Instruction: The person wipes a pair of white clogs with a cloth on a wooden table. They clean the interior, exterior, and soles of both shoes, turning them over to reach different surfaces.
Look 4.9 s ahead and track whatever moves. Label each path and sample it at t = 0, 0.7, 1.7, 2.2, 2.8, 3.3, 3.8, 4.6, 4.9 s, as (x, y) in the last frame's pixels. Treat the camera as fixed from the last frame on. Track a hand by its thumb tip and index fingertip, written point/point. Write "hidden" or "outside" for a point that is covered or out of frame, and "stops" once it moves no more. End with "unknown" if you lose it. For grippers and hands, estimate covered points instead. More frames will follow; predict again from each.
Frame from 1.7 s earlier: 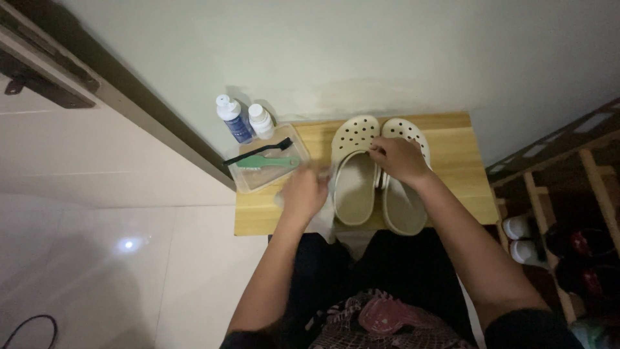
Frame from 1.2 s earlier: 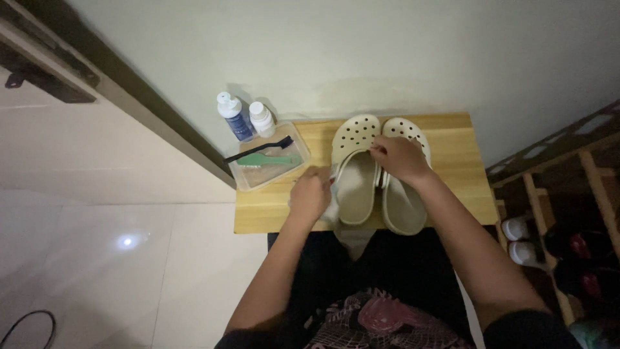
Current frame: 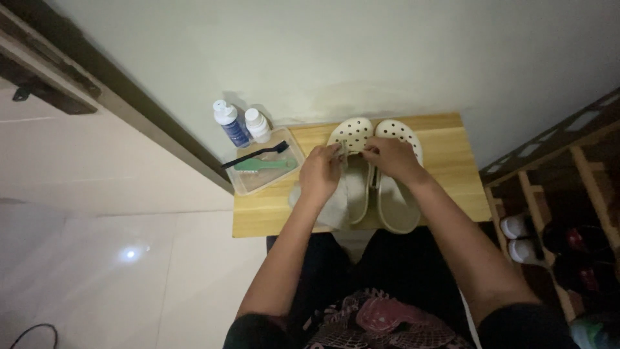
white clog: (353, 171) (349, 171) (353, 171) (348, 171) (350, 171) (349, 167) (346, 171) (348, 171) (331, 165)
white clog: (398, 177) (398, 177) (398, 177) (398, 177) (398, 177) (398, 177) (393, 178) (436, 169) (437, 164)
light grey cloth: (328, 202) (314, 229) (326, 197) (301, 221) (329, 205) (362, 224) (428, 214) (466, 211) (417, 191)
left hand: (336, 160)/(337, 147) (313, 200)/(310, 196) (337, 153)/(343, 147) (327, 172)/(327, 160) (333, 171)/(334, 162) (355, 206)/(354, 187) (361, 218)/(359, 208) (364, 217)/(333, 182) (344, 210)/(304, 181)
right hand: (363, 151)/(367, 155) (364, 150)/(370, 157) (365, 150)/(360, 146) (360, 152)/(361, 147) (362, 152)/(359, 147) (341, 226)/(354, 184) (412, 189)/(421, 167) (462, 166)/(471, 150) (407, 148)/(408, 129)

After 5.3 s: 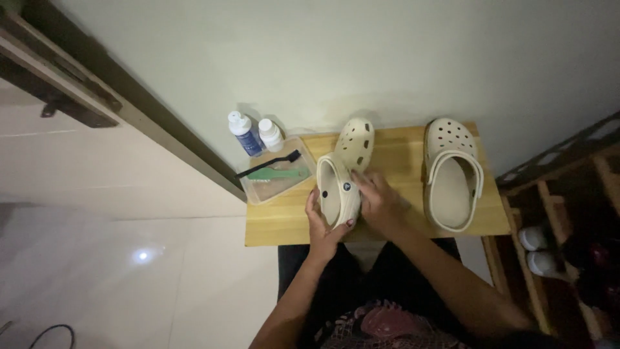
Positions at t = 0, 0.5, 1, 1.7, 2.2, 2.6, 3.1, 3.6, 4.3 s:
white clog: (345, 173) (342, 175) (349, 179) (375, 182) (382, 181) stops
light grey cloth: (373, 208) (378, 209) (395, 247) (314, 218) (317, 195) (316, 224) (329, 186) (320, 227) (346, 224)
left hand: (352, 219)/(314, 189) (358, 221)/(319, 192) (365, 220)/(356, 202) (320, 211)/(306, 188) (367, 163)/(372, 149) (366, 209)/(377, 206) (372, 161)/(384, 151) (375, 214)/(378, 207) (379, 184)/(366, 184)
right hand: (364, 191)/(352, 173) (370, 182)/(363, 161) (391, 215)/(393, 200) (409, 182)/(402, 163) (407, 174)/(403, 165) (413, 169)/(412, 172) (407, 182)/(409, 170) (410, 178)/(409, 174) (401, 181)/(402, 175)

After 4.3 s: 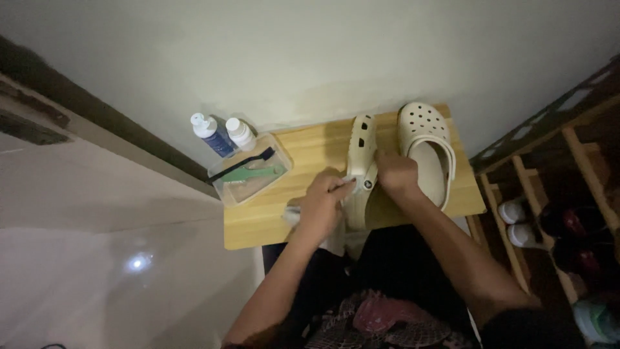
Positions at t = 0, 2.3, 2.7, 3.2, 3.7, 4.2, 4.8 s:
white clog: (361, 172) (367, 142) (355, 145) (353, 151) (347, 146) (352, 148) (352, 149)
light grey cloth: (325, 221) (339, 188) (334, 192) (298, 158) (312, 168) (322, 149) (323, 131)
left hand: (353, 177)/(342, 178) (358, 185)/(357, 164) (349, 178)/(357, 163) (337, 127)/(341, 117) (320, 131)/(321, 116) (332, 108)/(333, 99) (341, 81)/(341, 90)
right hand: (377, 171)/(378, 166) (573, 140)/(597, 129) (369, 152)/(358, 145) (364, 148)/(357, 148) (358, 143)/(354, 148) (352, 151)/(351, 148) (352, 154)/(348, 151)

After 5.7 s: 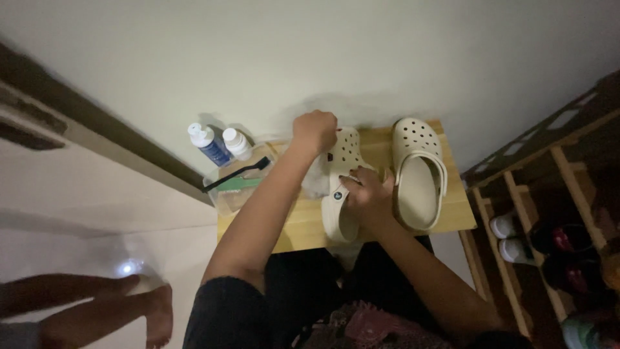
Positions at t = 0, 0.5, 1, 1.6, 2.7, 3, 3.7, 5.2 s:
white clog: (342, 184) (334, 187) (332, 184) (335, 186) (317, 189) (307, 179) (315, 183) (321, 186)
light grey cloth: (315, 176) (305, 183) (304, 192) (312, 193) (285, 217) (308, 236) (360, 204) (354, 191)
left hand: (327, 134)/(326, 138) (320, 139)/(322, 130) (313, 151)/(315, 149) (316, 152)/(315, 147) (295, 177)/(295, 172) (313, 202)/(309, 186) (333, 256)/(334, 223) (315, 229)/(301, 210)
right hand: (352, 182)/(346, 179) (342, 186)/(335, 178) (337, 190)/(331, 172) (341, 193)/(338, 183) (315, 191)/(305, 180) (319, 191)/(315, 189) (325, 163)/(327, 159) (322, 176)/(319, 162)

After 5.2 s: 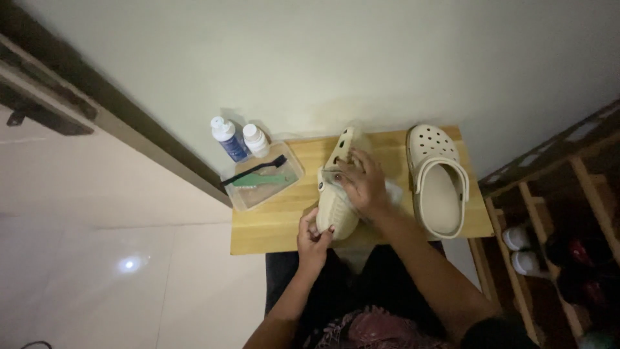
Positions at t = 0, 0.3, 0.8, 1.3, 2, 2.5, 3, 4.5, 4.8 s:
white clog: (338, 185) (339, 186) (343, 182) (337, 182) (337, 182) (340, 175) (336, 173) (346, 174) (341, 177)
light grey cloth: (373, 191) (364, 183) (380, 193) (369, 184) (375, 191) (376, 195) (383, 187) (386, 204) (388, 193)
left hand: (331, 228)/(316, 209) (331, 228)/(316, 209) (319, 224)/(306, 207) (316, 227)/(307, 210) (325, 220)/(312, 203) (342, 217)/(331, 184) (335, 209)/(330, 182) (341, 211)/(334, 189) (347, 216)/(332, 190)
right hand: (341, 174)/(339, 161) (358, 163)/(358, 150) (373, 159)/(377, 142) (365, 151)/(358, 135) (361, 158)/(354, 136) (358, 171)/(355, 149) (350, 179)/(343, 161) (364, 215)/(350, 201) (359, 184)/(347, 158)

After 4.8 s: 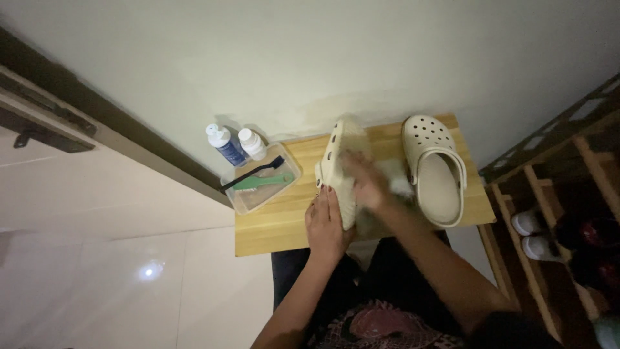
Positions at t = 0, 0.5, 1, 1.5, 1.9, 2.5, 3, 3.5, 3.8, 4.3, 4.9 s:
white clog: (433, 172) (433, 172) (433, 172) (433, 172) (433, 172) (433, 172) (433, 172) (433, 172) (420, 173) (397, 170) (389, 170)
light grey cloth: (389, 186) (394, 213) (387, 207) (371, 200) (355, 165) (370, 173) (362, 244) (509, 242) (479, 239) (487, 240) (431, 182)
left hand: (348, 212)/(331, 187) (345, 216)/(322, 188) (348, 217)/(322, 190) (347, 219)/(321, 191) (352, 220)/(326, 191) (350, 222)/(319, 190) (345, 222)/(317, 190) (322, 217)/(319, 205) (352, 220)/(338, 195) (380, 210)/(382, 206) (384, 212)/(371, 183)
right hand: (359, 179)/(346, 154) (394, 196)/(387, 180) (348, 203)/(339, 190) (365, 169)/(352, 159) (346, 174)/(343, 155) (363, 174)/(357, 167) (357, 238)/(341, 227) (495, 206)/(482, 184) (459, 210)/(440, 191) (490, 208)/(483, 184) (413, 160)/(404, 144)

